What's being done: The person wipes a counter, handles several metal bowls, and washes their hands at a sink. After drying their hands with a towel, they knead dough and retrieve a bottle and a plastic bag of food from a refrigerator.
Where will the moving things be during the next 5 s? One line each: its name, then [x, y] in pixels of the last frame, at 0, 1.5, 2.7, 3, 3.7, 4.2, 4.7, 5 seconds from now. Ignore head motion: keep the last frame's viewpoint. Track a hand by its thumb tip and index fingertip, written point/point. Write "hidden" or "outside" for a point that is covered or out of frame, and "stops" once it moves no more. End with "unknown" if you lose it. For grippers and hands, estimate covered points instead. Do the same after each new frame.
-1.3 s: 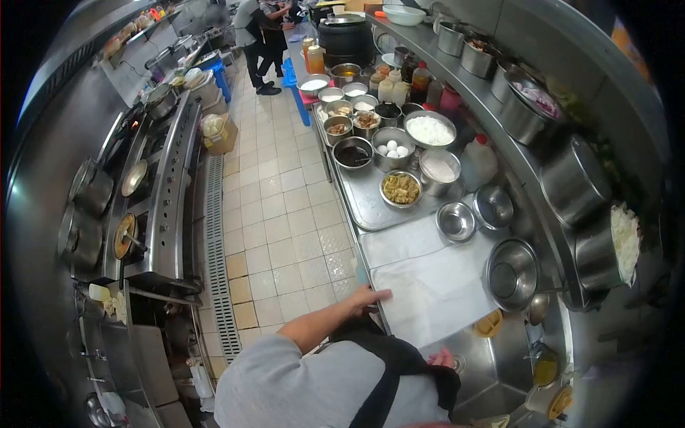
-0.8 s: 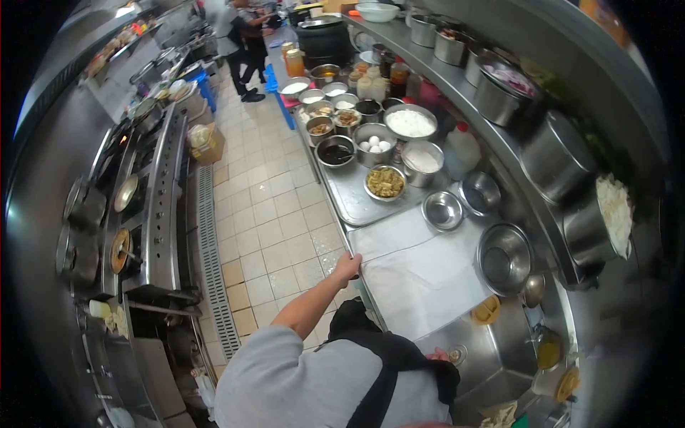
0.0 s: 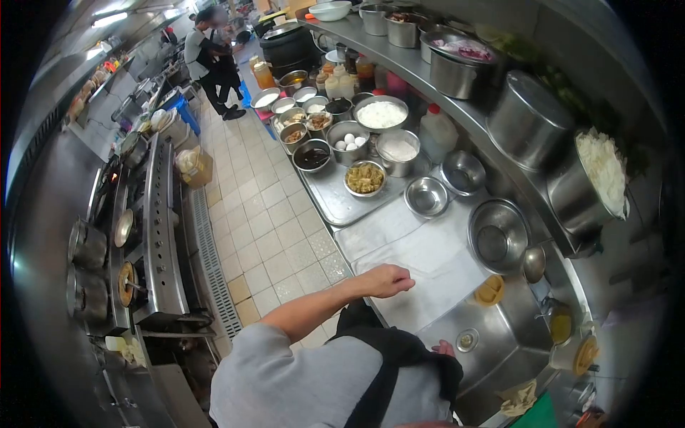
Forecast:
left hand: [409, 286]/[403, 286] [432, 295]/[432, 292] [538, 322]/[533, 318] [533, 319]/[531, 317] [541, 318]/[533, 316] [542, 318]/[537, 313] [461, 310]/[462, 307] [452, 310]/[457, 302]
right hand: [444, 342]/[440, 342] [444, 363]/[445, 361] [508, 380]/[507, 376] [530, 359]/[528, 356] [512, 379]/[512, 375] [482, 408]/[481, 406] [472, 413]/[477, 410] [473, 407]/[478, 403]

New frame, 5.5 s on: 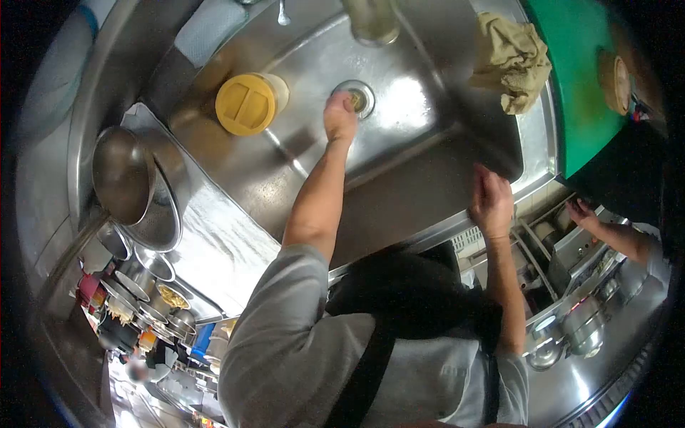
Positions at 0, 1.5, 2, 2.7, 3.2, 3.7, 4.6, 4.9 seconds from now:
round metal sink strainer: [354, 100] [462, 265] [532, 210] [542, 184] [577, 178] [350, 132] [354, 106] [354, 106]
left hand: [348, 102]/[344, 95] [454, 278]/[462, 247] [372, 234]/[360, 207] [389, 282]/[377, 268] [538, 219]/[533, 187] [347, 142]/[334, 135] [345, 185]/[344, 169] [337, 271]/[332, 244]
right hand: [479, 180]/[479, 168] [480, 288]/[481, 260] [538, 224]/[539, 214] [552, 190]/[549, 187] [593, 198]/[591, 176] [467, 205]/[461, 180] [469, 205]/[463, 188] [576, 22]/outside

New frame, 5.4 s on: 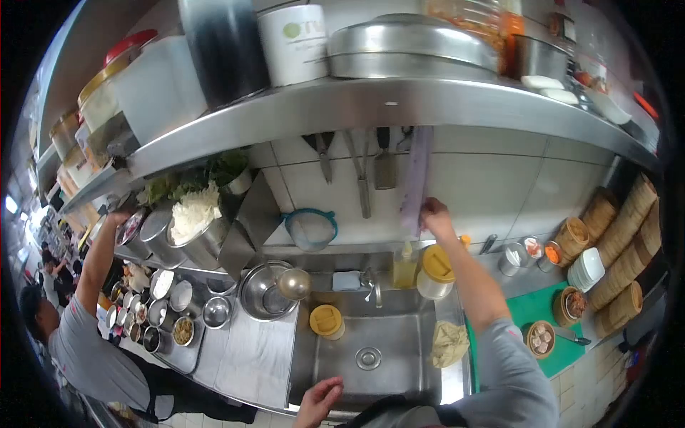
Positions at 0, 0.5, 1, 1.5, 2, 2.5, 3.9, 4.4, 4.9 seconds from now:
lavender hand towel: [415, 187] [438, 232] [481, 225] [440, 220] [431, 195] [436, 193] [394, 221] [424, 272] [424, 272]
yellow dishcloth: [448, 343] [448, 343] [448, 343] [448, 343] [448, 343] [448, 343] [448, 343] [448, 338] [438, 334]
left hand: [336, 387]/[336, 379] [402, 222]/[429, 215] [416, 223]/[448, 216] [437, 201]/[442, 200] [428, 182]/[434, 184] [435, 172]/[413, 171] [411, 193]/[409, 196] [378, 349]/[376, 330] [312, 401]/[312, 392]
right hand: [421, 207]/[420, 202] [444, 256]/[438, 246] [472, 204]/[440, 184] [429, 268]/[428, 252] [451, 205]/[458, 184] [449, 186]/[424, 190] [384, 312]/[387, 290] [439, 357]/[441, 345] [444, 338]/[441, 329]

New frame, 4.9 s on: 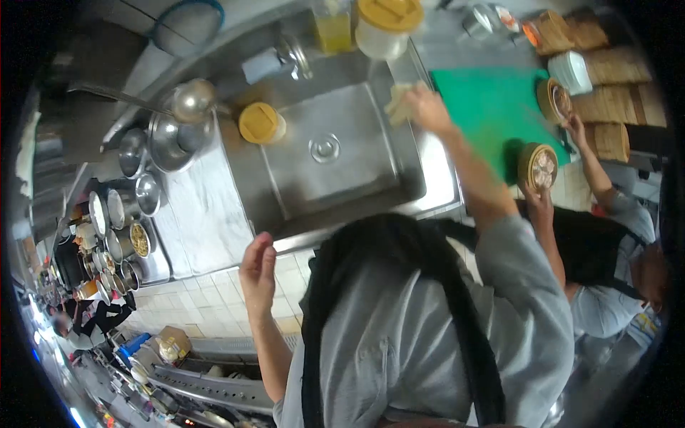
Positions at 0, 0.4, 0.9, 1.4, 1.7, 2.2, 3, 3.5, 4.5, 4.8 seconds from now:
yellow dishcloth: [400, 104] [421, 165] [311, 191] [258, 262] [270, 248] [357, 278] [348, 317] [357, 279] [359, 271] [367, 315]
left hand: [273, 249]/[267, 235] [276, 244]/[275, 233] [312, 189]/[318, 176] [293, 241]/[281, 233] [287, 234]/[264, 221] [287, 236]/[261, 243] [345, 272]/[316, 248] [354, 244]/[344, 237] [338, 220]/[315, 212] [334, 249]/[356, 216]
right hand: [411, 108]/[406, 97] [431, 187]/[426, 177] [328, 183]/[323, 176] [335, 192]/[331, 185] [301, 182]/[297, 190] [366, 215]/[351, 216] [352, 226]/[336, 220] [350, 188]/[332, 195] [358, 188]/[336, 203] [362, 250]/[352, 254]

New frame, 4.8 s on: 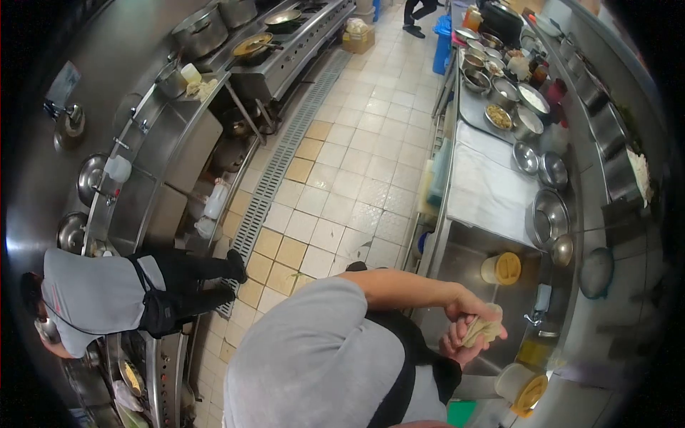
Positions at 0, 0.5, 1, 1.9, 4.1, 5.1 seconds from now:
yellow dishcloth: [482, 330] [473, 327] [490, 321] hidden [485, 399] [487, 402]
left hand: [501, 320]/[495, 337] [504, 326]/[505, 313] [507, 296]/[519, 318] [515, 315]/[497, 321] [329, 249]/[326, 251] [350, 261]/[346, 260]
right hand: [484, 333]/[471, 320] [478, 313]/[481, 311] [494, 327]/[482, 319] [482, 312]/[488, 307] [476, 401]/[488, 403] [475, 409]/[485, 414]

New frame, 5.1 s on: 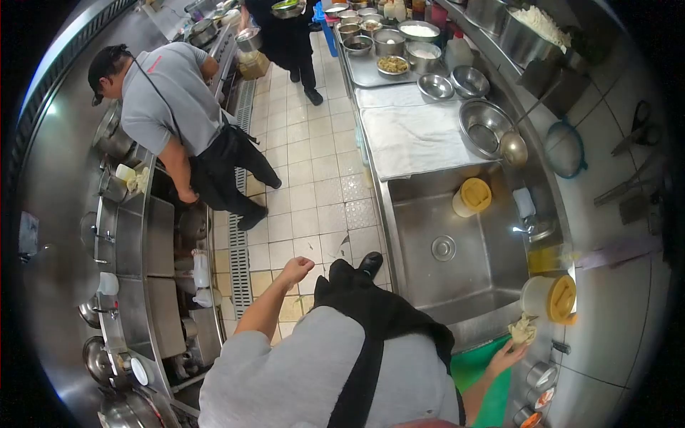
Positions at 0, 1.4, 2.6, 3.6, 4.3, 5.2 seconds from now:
left hand: [313, 264]/[311, 265] [348, 251]/[346, 254] [299, 262]/[300, 261] [116, 215]/[117, 214] [112, 178]/[113, 180] [124, 170]/[122, 171]
right hand: [513, 342]/[526, 342] [500, 346]/[507, 343] [454, 318]/[457, 312] [316, 246]/[319, 240] [284, 234]/[287, 233] [206, 228]/[213, 228]

